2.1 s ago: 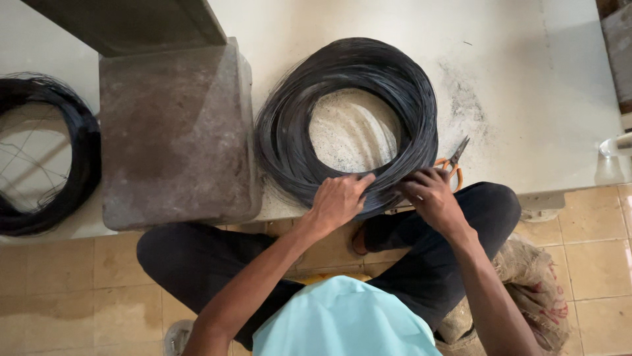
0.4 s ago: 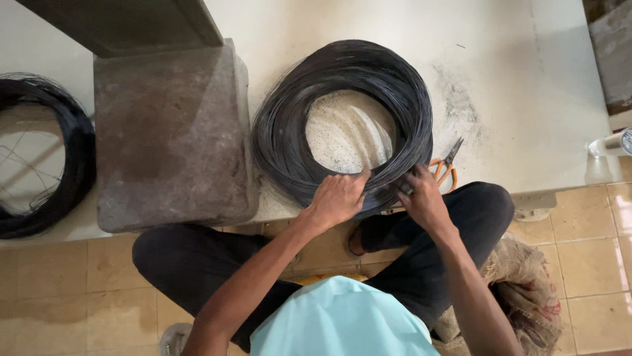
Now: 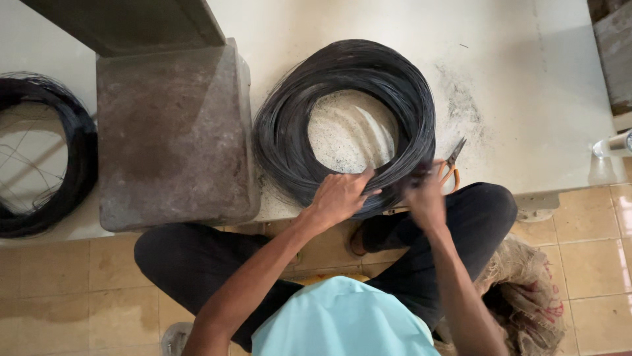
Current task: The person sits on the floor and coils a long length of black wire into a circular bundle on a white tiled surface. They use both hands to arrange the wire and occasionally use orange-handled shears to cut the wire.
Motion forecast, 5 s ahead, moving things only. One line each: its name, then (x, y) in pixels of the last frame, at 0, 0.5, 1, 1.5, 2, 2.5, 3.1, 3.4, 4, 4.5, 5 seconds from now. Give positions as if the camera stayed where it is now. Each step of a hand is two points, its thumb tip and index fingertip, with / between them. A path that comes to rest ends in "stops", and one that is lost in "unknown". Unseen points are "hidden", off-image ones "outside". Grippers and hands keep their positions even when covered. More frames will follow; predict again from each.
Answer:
left hand: (372, 192)/(373, 170) (370, 190)/(375, 180) (359, 200)/(372, 176) (358, 178)/(379, 158) (355, 191)/(371, 169) (358, 195)/(376, 182) (357, 182)/(368, 160) (365, 181)/(365, 161) (357, 199)/(370, 182) (364, 182)/(370, 157) (359, 195)/(367, 168)
right hand: (402, 186)/(417, 160) (382, 203)/(386, 199) (395, 188)/(397, 184) (370, 212)/(371, 207) (380, 204)/(383, 195) (406, 187)/(416, 178) (373, 209)/(376, 206) (379, 208)/(383, 205) (397, 178)/(399, 181) (370, 212)/(370, 205) (398, 189)/(400, 190)

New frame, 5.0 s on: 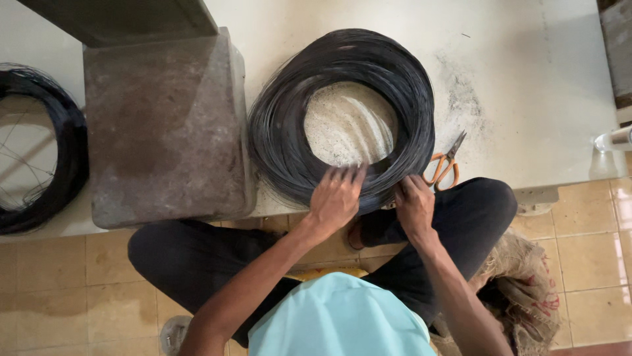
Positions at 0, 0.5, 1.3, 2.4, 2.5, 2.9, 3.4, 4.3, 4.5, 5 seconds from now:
left hand: (357, 191)/(366, 164) (352, 188)/(364, 164) (354, 192)/(362, 169) (352, 198)/(363, 189) (349, 197)/(362, 192) (352, 208)/(368, 201) (355, 203)/(370, 196) (349, 189)/(364, 183) (350, 180)/(360, 173) (361, 193)/(362, 177)
right hand: (397, 185)/(399, 185) (369, 205)/(370, 199) (392, 186)/(391, 183) (421, 124)/(401, 141) (398, 124)/(403, 137) (424, 123)/(424, 139) (436, 116)/(432, 133) (442, 108)/(423, 120) (412, 152)/(417, 150) (409, 152)/(406, 147)

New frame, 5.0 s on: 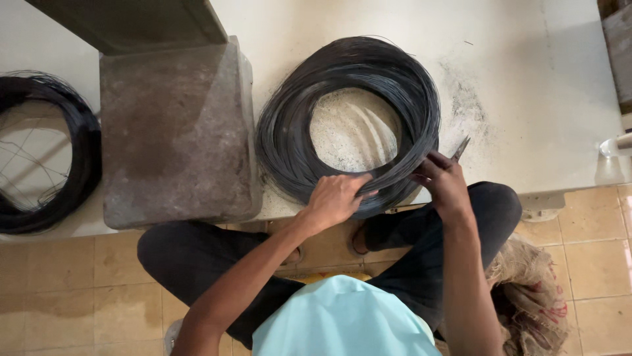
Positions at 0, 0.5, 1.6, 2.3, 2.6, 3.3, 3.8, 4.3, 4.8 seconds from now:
left hand: (368, 197)/(369, 181) (368, 193)/(373, 178) (368, 197)/(374, 181) (365, 204)/(378, 184) (374, 198)/(385, 171) (365, 201)/(375, 185) (365, 202)/(375, 186) (360, 203)/(368, 179) (372, 200)/(370, 182)
right hand: (415, 157)/(412, 152) (400, 180)/(411, 191) (402, 184)/(409, 191) (402, 170)/(398, 172) (398, 188)/(411, 195) (402, 184)/(413, 194) (406, 177)/(408, 174) (402, 173)/(404, 169) (407, 175)/(403, 179)

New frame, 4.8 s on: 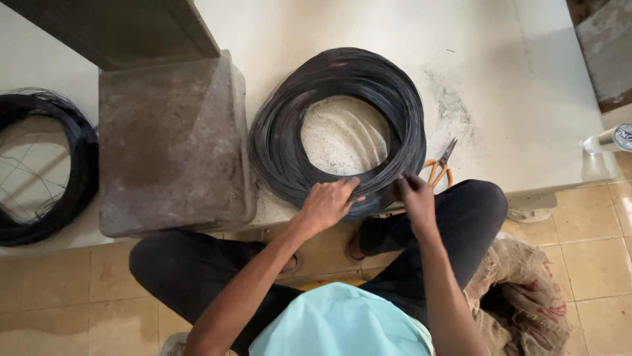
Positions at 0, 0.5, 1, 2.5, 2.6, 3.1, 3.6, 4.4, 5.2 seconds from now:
thin coil of black wire: (338, 127) (338, 128) (337, 127) (338, 134) (338, 134) (344, 131) (343, 127) (337, 109) (341, 122)
left hand: (361, 200)/(359, 183) (362, 202)/(359, 185) (359, 203)/(358, 185) (344, 206)/(362, 193) (342, 205)/(362, 196) (349, 211)/(371, 209) (349, 210)/(370, 210) (347, 176)/(353, 166) (354, 185)/(368, 174)
right hand: (394, 176)/(391, 180) (383, 195)/(393, 203) (387, 173)/(385, 169) (401, 131)/(397, 140) (399, 135)/(405, 136) (423, 136)/(419, 140) (421, 133)/(420, 136) (413, 123)/(433, 129) (418, 136)/(419, 137)

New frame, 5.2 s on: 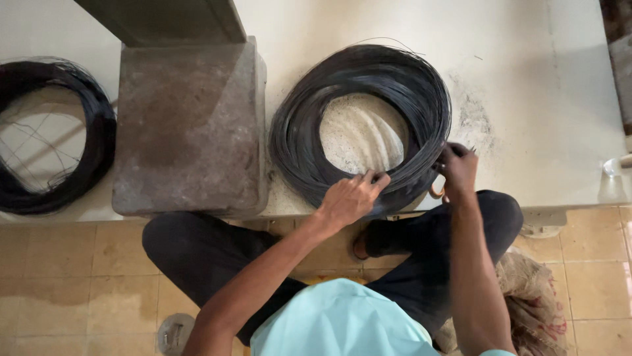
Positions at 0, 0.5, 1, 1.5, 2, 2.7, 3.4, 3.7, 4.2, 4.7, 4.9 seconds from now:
thin coil of black wire: (362, 121) (362, 129) (369, 126) (368, 126) (369, 120) (360, 111) (265, 133) (255, 135) (232, 149) (202, 150) (197, 153)
left hand: (372, 186)/(386, 176) (386, 205)/(395, 182) (389, 212)/(405, 195) (379, 203)/(401, 190) (388, 209)/(404, 194) (370, 206)/(383, 202) (280, 206)/(303, 194) (272, 204)/(292, 192) (232, 217)/(237, 205) (214, 231)/(212, 210) (236, 235)/(225, 211)
right hand: (440, 141)/(439, 143) (452, 131)/(421, 135) (441, 135)/(442, 136) (430, 131)/(433, 133) (433, 132)/(435, 132) (434, 140)/(434, 142) (323, 143)/(324, 129) (314, 143)/(317, 130) (287, 168)/(297, 165) (255, 187)/(273, 195) (277, 188)/(283, 206)

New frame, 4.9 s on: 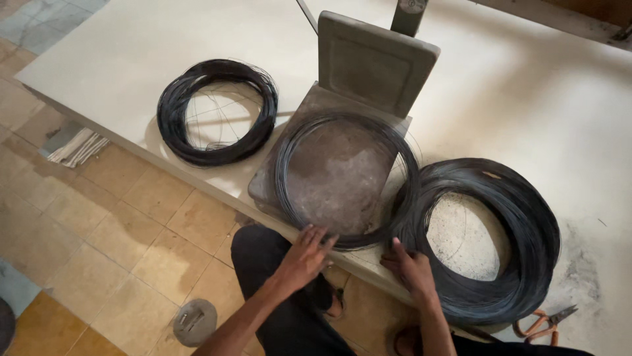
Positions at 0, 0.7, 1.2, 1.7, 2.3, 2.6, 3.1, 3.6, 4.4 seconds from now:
left hand: (333, 259)/(338, 235) (351, 261)/(352, 230) (350, 260)/(349, 230) (350, 261)/(349, 230) (350, 262)/(349, 233) stops
right hand: (394, 240)/(384, 257) (407, 245)/(413, 242) (407, 249)/(412, 247) stops

